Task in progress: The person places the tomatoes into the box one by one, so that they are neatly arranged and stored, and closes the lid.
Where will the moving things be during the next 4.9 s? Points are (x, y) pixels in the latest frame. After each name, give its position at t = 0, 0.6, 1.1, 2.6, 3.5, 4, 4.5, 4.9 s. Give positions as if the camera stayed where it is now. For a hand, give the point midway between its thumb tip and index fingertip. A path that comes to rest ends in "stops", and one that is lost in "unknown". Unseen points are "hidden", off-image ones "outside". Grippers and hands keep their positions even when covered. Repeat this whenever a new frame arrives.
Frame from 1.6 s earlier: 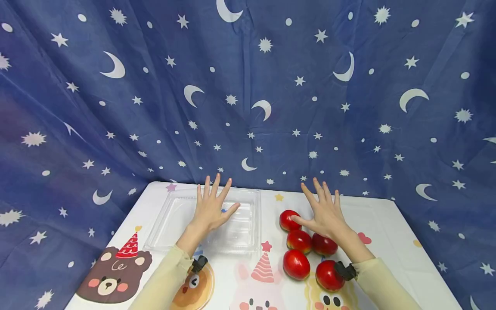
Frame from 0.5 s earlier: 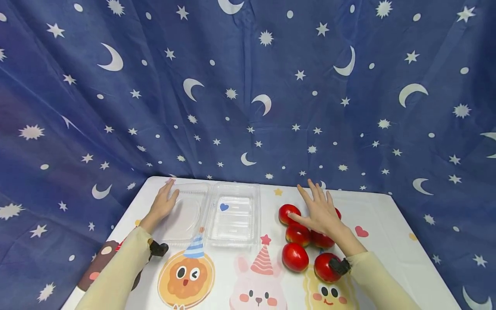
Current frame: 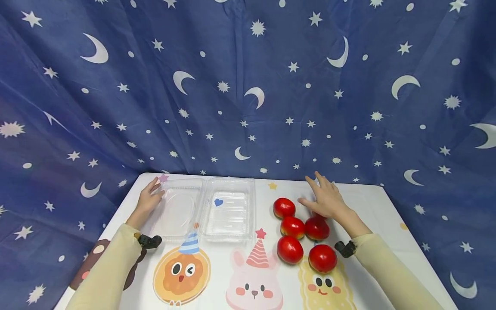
red and yellow tomato: hidden (321, 206) (322, 203) (286, 175) (236, 178) (222, 184) (220, 190) (220, 189)
right hand: (302, 189) (312, 207) (317, 203) (284, 172) (236, 174) (221, 181) (220, 186) (220, 186)

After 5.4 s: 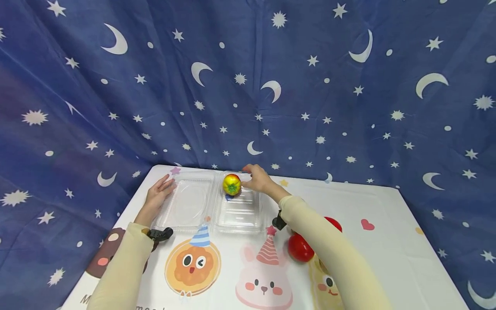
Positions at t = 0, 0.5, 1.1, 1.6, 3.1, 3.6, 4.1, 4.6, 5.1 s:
red and yellow tomato: (295, 204) (295, 204) (298, 206) (299, 200) (280, 173) (260, 176) (250, 184) (238, 195) (230, 200)
right hand: (241, 177) (267, 181) (292, 201) (295, 198) (281, 170) (262, 173) (252, 179) (239, 191) (231, 197)

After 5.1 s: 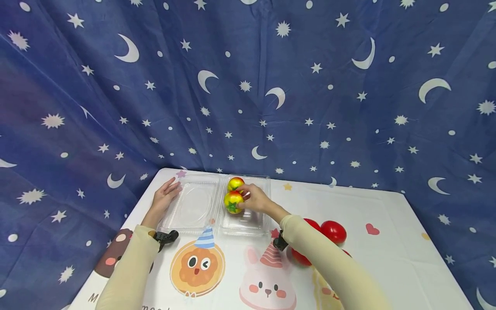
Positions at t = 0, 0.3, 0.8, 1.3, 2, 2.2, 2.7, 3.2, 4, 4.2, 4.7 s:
right hand: (236, 200) (236, 201) (237, 200) (240, 199) (259, 199) (264, 201) (278, 211) (293, 225) (306, 247) (306, 248) (303, 245)

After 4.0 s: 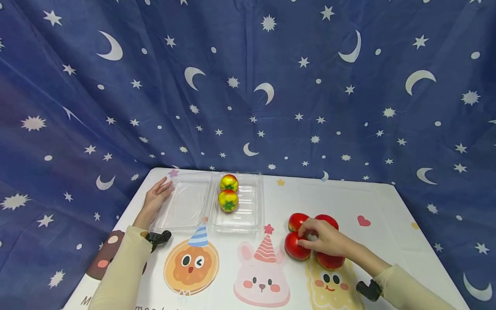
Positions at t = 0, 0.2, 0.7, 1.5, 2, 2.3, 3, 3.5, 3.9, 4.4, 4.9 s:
red and yellow tomato: (297, 246) (297, 246) (296, 244) (292, 240) (286, 239) (280, 230) (255, 201) (240, 204) (234, 213) (228, 216) (226, 218)
right hand: (297, 241) (298, 242) (294, 240) (288, 243) (282, 239) (276, 229) (258, 197) (243, 199) (235, 208) (229, 212) (229, 214)

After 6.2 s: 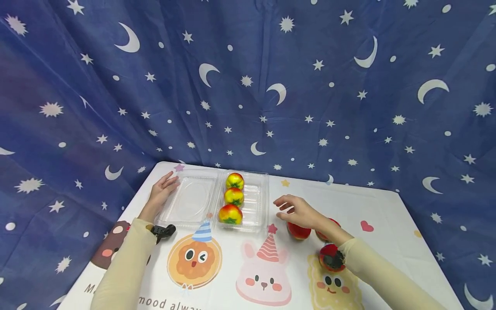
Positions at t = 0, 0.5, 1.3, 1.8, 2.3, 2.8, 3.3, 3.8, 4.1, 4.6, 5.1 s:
red and yellow tomato: (329, 229) (329, 229) (330, 227) (331, 221) (331, 218) (331, 218) (330, 212) (318, 199) (304, 189) (276, 180) (259, 183)
right hand: (274, 210) (311, 213) (326, 217) (327, 218) (329, 217) (331, 215) (334, 206) (321, 198) (307, 188) (279, 177) (260, 179)

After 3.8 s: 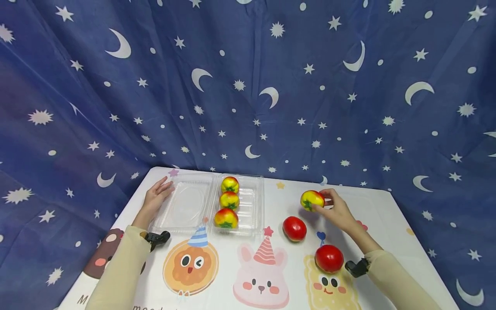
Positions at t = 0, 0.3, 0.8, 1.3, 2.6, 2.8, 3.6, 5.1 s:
red and yellow tomato: (312, 201) (298, 191) (271, 182) (253, 186) (247, 187) stops
red and yellow tomato: (295, 228) (295, 228) (295, 228) (295, 228) (295, 228) (295, 228) (296, 227) (290, 205)
right hand: (315, 199) (301, 190) (273, 179) (254, 182) (253, 183) (260, 187) (291, 222) (290, 202)

